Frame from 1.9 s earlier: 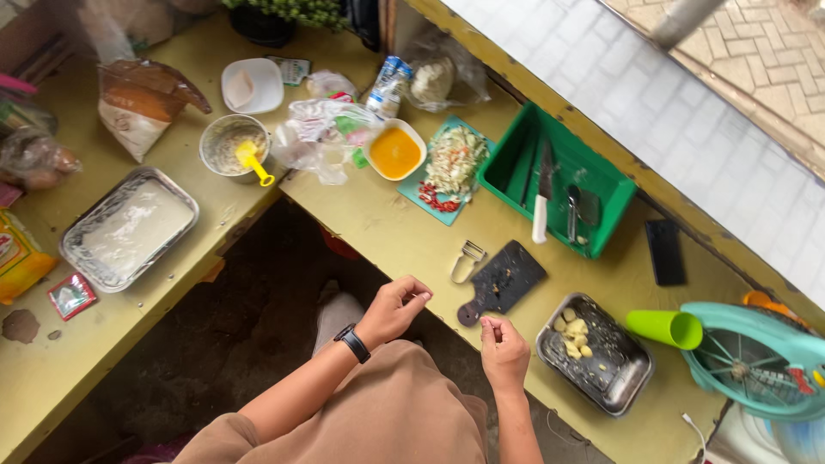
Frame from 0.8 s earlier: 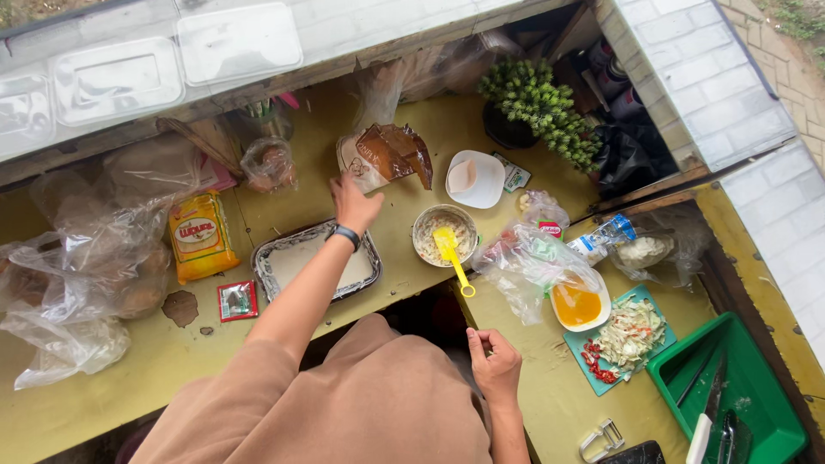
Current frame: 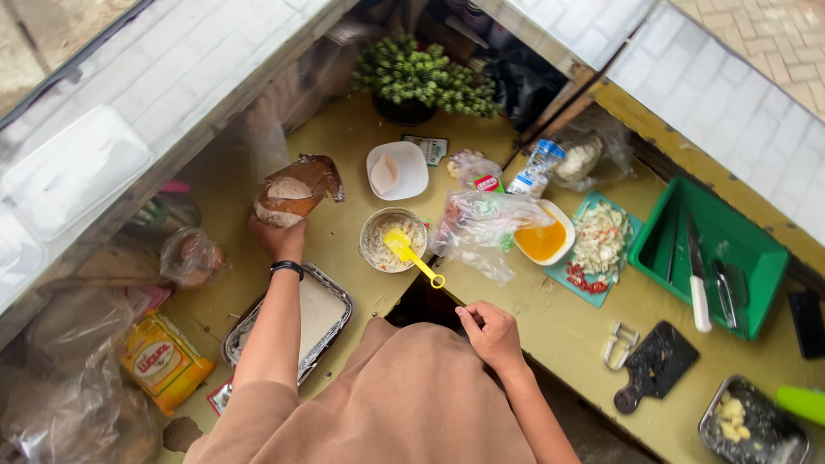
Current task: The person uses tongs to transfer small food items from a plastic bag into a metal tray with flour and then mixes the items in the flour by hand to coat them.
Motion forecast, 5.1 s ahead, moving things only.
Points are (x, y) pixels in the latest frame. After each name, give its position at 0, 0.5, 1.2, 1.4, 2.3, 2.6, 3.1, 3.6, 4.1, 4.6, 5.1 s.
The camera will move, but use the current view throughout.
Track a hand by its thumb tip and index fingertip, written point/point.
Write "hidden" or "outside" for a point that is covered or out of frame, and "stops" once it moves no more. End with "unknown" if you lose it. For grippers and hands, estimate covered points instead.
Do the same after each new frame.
brown and white flour bag: (294, 193) (323, 187) (545, 283) (571, 307) (590, 329) (586, 325) (612, 330) stops
metal tongs: (724, 294) (724, 294) (724, 294) (724, 294) (724, 294) (714, 276) (743, 310) (727, 355) (730, 370) (715, 367) (712, 366)
left hand: (304, 210)/(255, 204) (342, 218)/(304, 199) (519, 304)/(510, 251) (542, 325)/(536, 279) (569, 339)/(549, 298) (564, 339)/(546, 297) (580, 342)/(567, 308) (683, 344)/(675, 343) (677, 346)/(682, 357) (665, 372)/(668, 378) (660, 376)/(667, 383)
right hand: (459, 309)/(467, 313) (458, 312)/(465, 318) (514, 347)/(519, 355) (539, 363)/(543, 363) (689, 323)/(694, 323) (680, 288)/(695, 290) (716, 329)/(709, 327) (681, 398)/(680, 371) (666, 396)/(660, 399) (659, 392)/(653, 398) (659, 393)/(656, 395)

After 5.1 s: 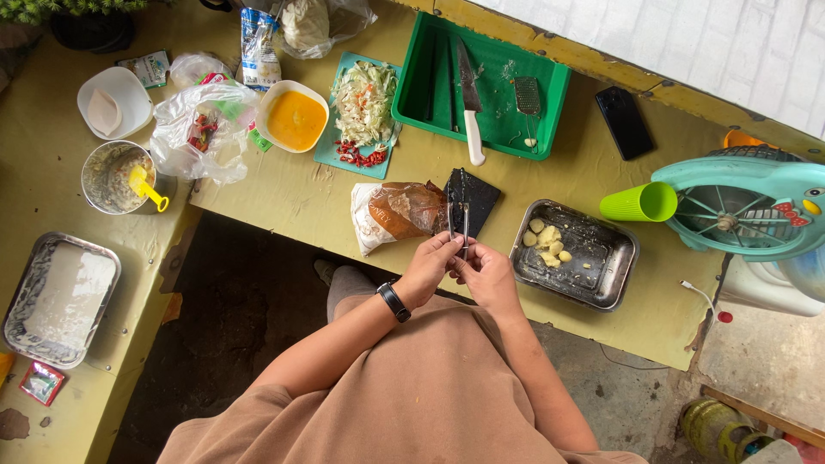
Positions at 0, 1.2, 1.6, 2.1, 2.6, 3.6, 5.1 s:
brown and white flour bag: (397, 213) (397, 213) (397, 213) (388, 202) (392, 197) (397, 204) (483, 236)
metal tongs: (458, 213) (447, 222) (446, 223) (424, 209) (416, 200) (420, 206) (545, 262)
left hand: (459, 238)/(472, 242) (454, 248)/(465, 246) (443, 244)/(446, 254) (379, 239)/(341, 193) (383, 230)/(353, 169) (393, 231)/(359, 188) (457, 254)/(459, 204)
right hand: (452, 256)/(456, 258) (451, 256)/(459, 243) (457, 246)/(470, 233) (446, 233)/(456, 218) (429, 220)/(434, 192) (435, 225)/(434, 202) (540, 283)/(556, 267)

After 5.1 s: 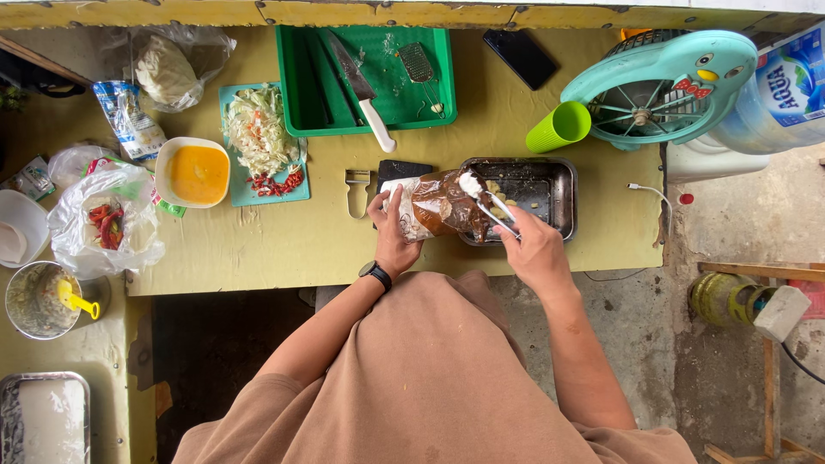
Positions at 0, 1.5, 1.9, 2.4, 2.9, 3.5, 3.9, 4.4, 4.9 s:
brown and white flour bag: (432, 205) (400, 211) (400, 212) (408, 217) (411, 213) (436, 207) (436, 202) (436, 204) (418, 203)
metal tongs: (489, 206) (516, 196) (516, 196) (427, 230) (431, 227) (474, 222) (485, 220) (483, 221) (520, 197)
left hand: (419, 231)/(397, 186) (397, 239)/(354, 208) (395, 240)/(352, 208) (397, 243)/(363, 206) (403, 241)/(368, 205) (419, 234)/(398, 191) (421, 233)/(401, 189) (420, 235)/(400, 190) (410, 230)/(379, 195)
right hand: (496, 226)/(505, 205) (513, 217)/(527, 210) (514, 214)/(526, 207) (445, 246)/(445, 218) (438, 242)/(443, 225) (483, 238)/(488, 221) (491, 235)/(496, 220) (489, 236)/(495, 221) (520, 215)/(525, 206)

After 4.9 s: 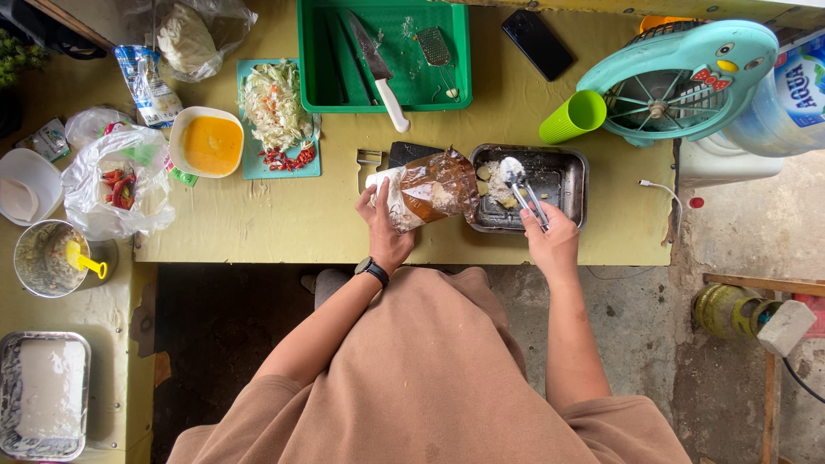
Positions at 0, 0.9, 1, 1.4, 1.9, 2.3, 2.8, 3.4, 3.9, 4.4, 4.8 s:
brown and white flour bag: (421, 191) (387, 200) (382, 200) (362, 204) (364, 202) (367, 204) (368, 203) (366, 204) (372, 208) (378, 215) (289, 245)
metal tongs: (525, 195) (526, 197) (530, 193) (555, 186) (555, 188) (541, 188) (534, 169) (438, 186) (440, 104) (433, 111) (433, 111)
left hand: (411, 218)/(384, 178) (383, 226)/(343, 198) (377, 229)/(335, 201) (361, 230)/(318, 208) (364, 229)/(321, 206) (368, 231)/(325, 207) (370, 235)/(323, 206) (374, 235)/(323, 202) (367, 227)/(349, 207) (351, 224)/(348, 217) (259, 264)/(253, 261)
right hand: (523, 212)/(529, 205) (518, 214)/(532, 208) (523, 214)/(535, 208) (543, 208)/(557, 202) (539, 205)/(554, 205) (532, 202)/(553, 198) (541, 192)/(524, 197) (451, 201)/(444, 195) (431, 125)/(448, 124) (447, 127)/(479, 119) (389, 211)/(392, 204)

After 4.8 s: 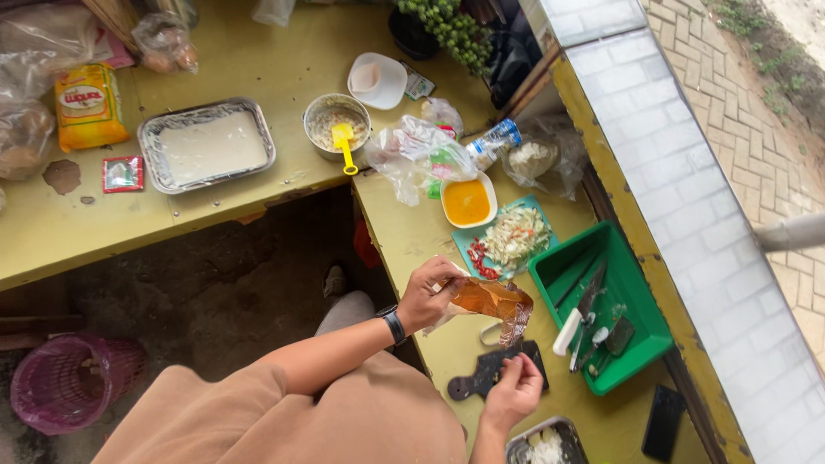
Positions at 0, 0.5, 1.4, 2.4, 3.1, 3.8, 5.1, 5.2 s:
brown and white flour bag: (480, 300) (334, 129) (222, 8) outside stops
green and red seasoning sachet strip: (446, 133) (446, 133) (446, 133) (457, 113) (435, 290) (510, 421) (530, 430) (526, 430)
left hand: (459, 283)/(463, 280) (295, 101)/(295, 107) outside/(202, 3) (233, 26)/(223, 9) (425, 280)/(450, 269) (521, 429)/(508, 415) (536, 413)/(542, 411) (535, 412)/(538, 408)
right hand: (518, 360)/(520, 357) (351, 189)/(352, 185) (439, 141)/(444, 144) (459, 118)/(465, 123) (440, 303)/(439, 303) (498, 430)/(493, 425) (533, 439)/(536, 439) (531, 441)/(540, 441)

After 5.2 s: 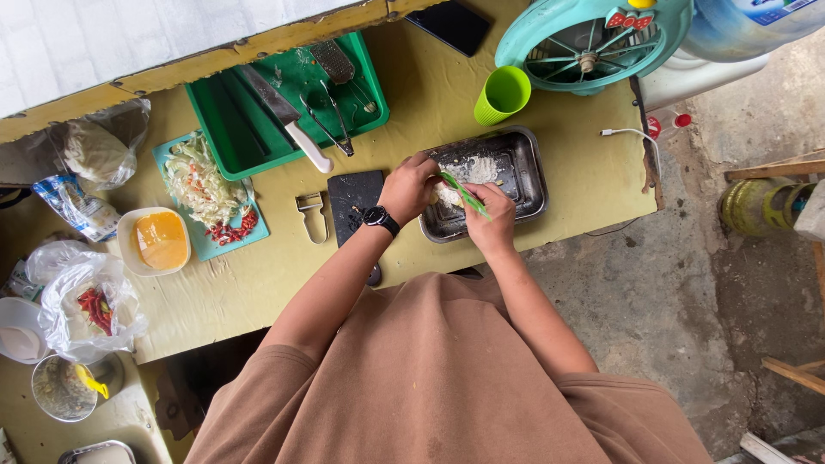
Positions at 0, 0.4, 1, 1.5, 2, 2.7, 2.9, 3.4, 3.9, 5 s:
green and red seasoning sachet strip: (460, 191) (465, 199) (439, 231) (447, 227) (461, 188) (458, 222) (445, 236) (427, 230) (326, 268) (74, 211)
left hand: (438, 180)/(435, 175) (430, 181)/(434, 172) (430, 204)/(427, 198) (436, 195)/(435, 198) (437, 179)/(440, 174) (430, 179)/(422, 174) (438, 200)/(436, 198) (420, 214)/(418, 206) (330, 272)/(334, 257) (87, 218)/(94, 217)
right hand: (465, 194)/(466, 183) (463, 198)/(462, 186) (454, 234)/(445, 219) (465, 227)/(458, 210) (469, 197)/(472, 191) (467, 215)/(465, 200) (465, 227)/(454, 216) (442, 250)/(448, 241) (356, 277)/(360, 273) (308, 277)/(314, 268)

